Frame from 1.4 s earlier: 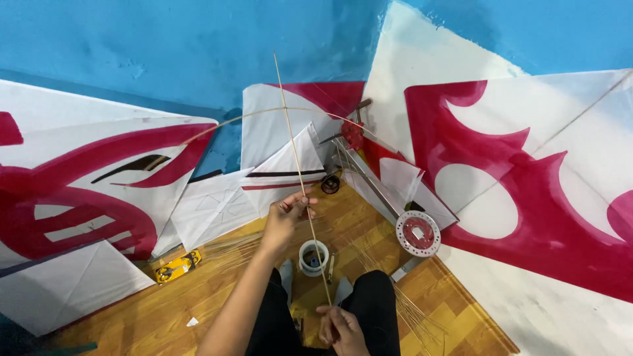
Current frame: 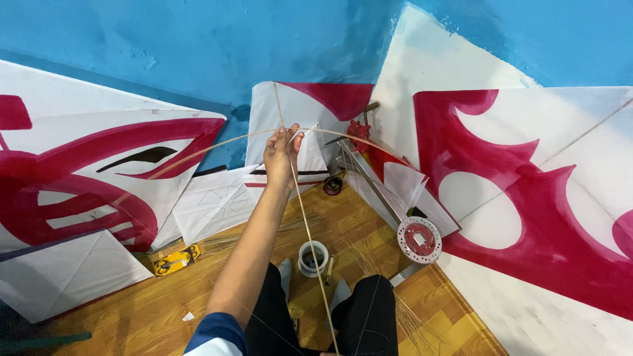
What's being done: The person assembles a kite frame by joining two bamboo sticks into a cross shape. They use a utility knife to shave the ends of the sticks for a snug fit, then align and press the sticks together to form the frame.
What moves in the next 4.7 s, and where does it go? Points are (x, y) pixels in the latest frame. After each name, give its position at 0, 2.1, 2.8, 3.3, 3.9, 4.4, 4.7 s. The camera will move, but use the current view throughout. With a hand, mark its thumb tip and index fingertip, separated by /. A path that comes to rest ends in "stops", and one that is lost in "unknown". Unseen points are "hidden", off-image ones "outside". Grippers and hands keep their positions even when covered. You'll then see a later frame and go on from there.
cross-shaped bamboo kite frame: (293, 163) (313, 146) (319, 161) (312, 169) (307, 194) (313, 202) (311, 215)
left hand: (283, 128)/(284, 129) (311, 148)/(294, 121) (322, 145)/(323, 128) (316, 154)/(320, 133) (302, 141)/(299, 145) (310, 147)/(314, 139) (309, 152)/(313, 148)

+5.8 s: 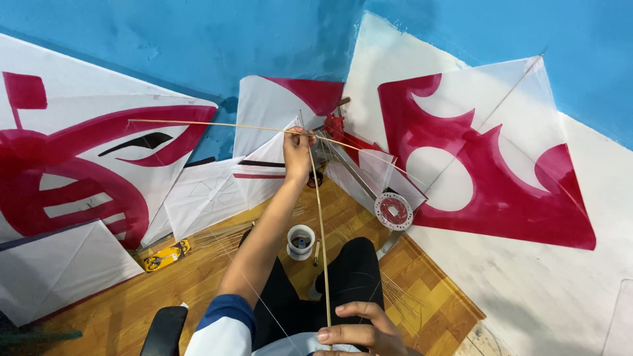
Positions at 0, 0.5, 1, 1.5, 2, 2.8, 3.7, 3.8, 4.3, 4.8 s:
cross-shaped bamboo kite frame: (312, 158) (312, 158) (310, 159) (305, 161) (305, 156) (302, 156) (308, 160) (308, 160) (305, 162) (303, 168)
left hand: (304, 133)/(302, 130) (303, 132)/(301, 131) (302, 132)/(302, 131) (299, 133)/(297, 132) (298, 130)/(292, 127) (297, 129)/(297, 131) (301, 134)/(286, 134) (299, 136)/(293, 132) (292, 135)/(296, 132) (291, 140)/(294, 137)
right hand: outside/(319, 350) outside/(316, 353) outside/(313, 354) outside (384, 354)/outside outside (376, 355)/outside (378, 354)/outside outside/(362, 353) (339, 347)/(351, 345)

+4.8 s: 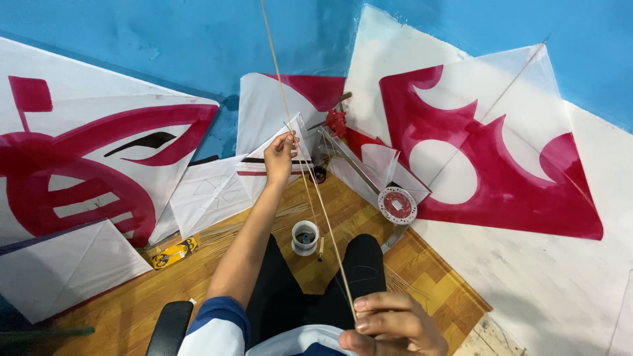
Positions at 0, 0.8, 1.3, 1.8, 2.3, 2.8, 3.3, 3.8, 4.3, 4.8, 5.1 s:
cross-shaped bamboo kite frame: (302, 163) (307, 167) (296, 153) (322, 131) (334, 116) (306, 133) (298, 133) (341, 118) (367, 125) (341, 156) (340, 160)
left hand: (290, 136)/(294, 133) (299, 147)/(297, 135) (303, 142)/(298, 132) (298, 145)/(288, 121) (176, 140)/(155, 135) (247, 136)/(257, 120) (233, 135)/(248, 130) (246, 150)/(256, 145) (275, 209)/(278, 202) (274, 248)/(272, 239) (275, 245)/(274, 234)
right hand: (336, 339)/(348, 337) (332, 348)/(340, 344) (337, 192)/(349, 174) (357, 170)/(350, 167) (389, 156)/(379, 149) (370, 154)/(359, 148) (368, 158)/(374, 138) (401, 159)/(393, 156) (396, 175)/(392, 170) (381, 187)/(375, 179) (372, 183)/(372, 180)

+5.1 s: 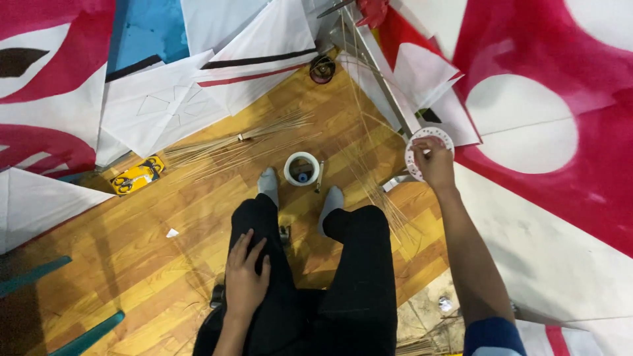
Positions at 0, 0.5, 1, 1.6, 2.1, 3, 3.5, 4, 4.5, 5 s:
piece of thin white thread: hidden hidden hidden hidden hidden (364, 309) (371, 285) (374, 267) (356, 256) (359, 260)
left hand: (266, 257)/(264, 239) (270, 252)/(271, 238) (272, 249)/(277, 242) (274, 247)/(279, 237) (273, 255)/(274, 240) (352, 309)/(342, 283) (357, 320)/(353, 311) (336, 270)/(340, 268) (312, 248)/(310, 249) (306, 265)/(306, 269)
right hand: (413, 148)/(413, 143) (399, 114)/(394, 109) (386, 88)/(383, 83) (380, 104)/(381, 90) (362, 210)/(358, 199) (365, 297)/(361, 285) (393, 267)/(388, 267) (427, 247)/(425, 248) (392, 265)/(391, 266) (395, 257)/(393, 258)

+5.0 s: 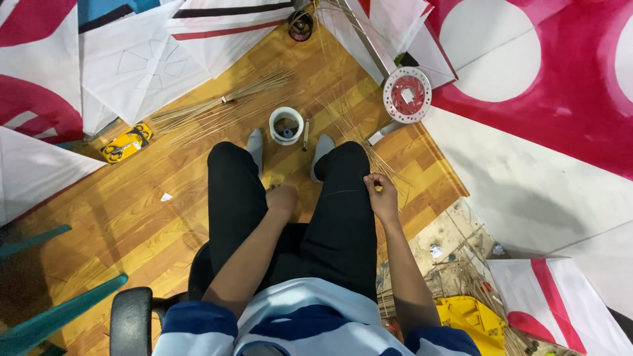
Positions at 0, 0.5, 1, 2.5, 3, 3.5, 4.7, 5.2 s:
single thin bamboo stick: hidden hidden hidden (252, 104) (249, 99) (252, 93) (257, 124) (233, 134)
left hand: (288, 202)/(289, 206) (287, 199)/(289, 191) (276, 133)/(278, 126) (301, 98)/(301, 93) (294, 90)/(295, 86) (291, 77)/(298, 76) (316, 144)/(315, 145) unknown
right hand: (366, 176)/(366, 180) (363, 161)/(366, 152) (341, 148)/(344, 135) unknown

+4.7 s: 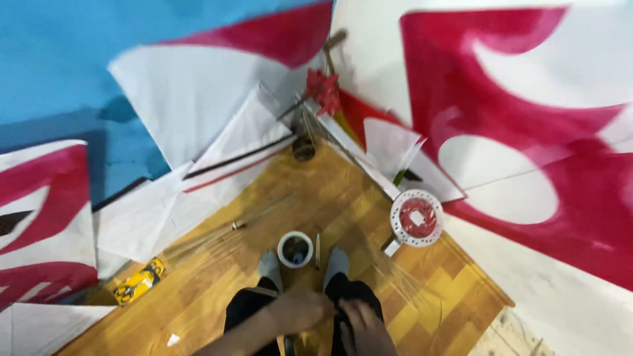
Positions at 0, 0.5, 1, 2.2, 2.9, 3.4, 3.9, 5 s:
single thin bamboo stick: (259, 291) (228, 327) outside outside outside (206, 343) (213, 345) outside

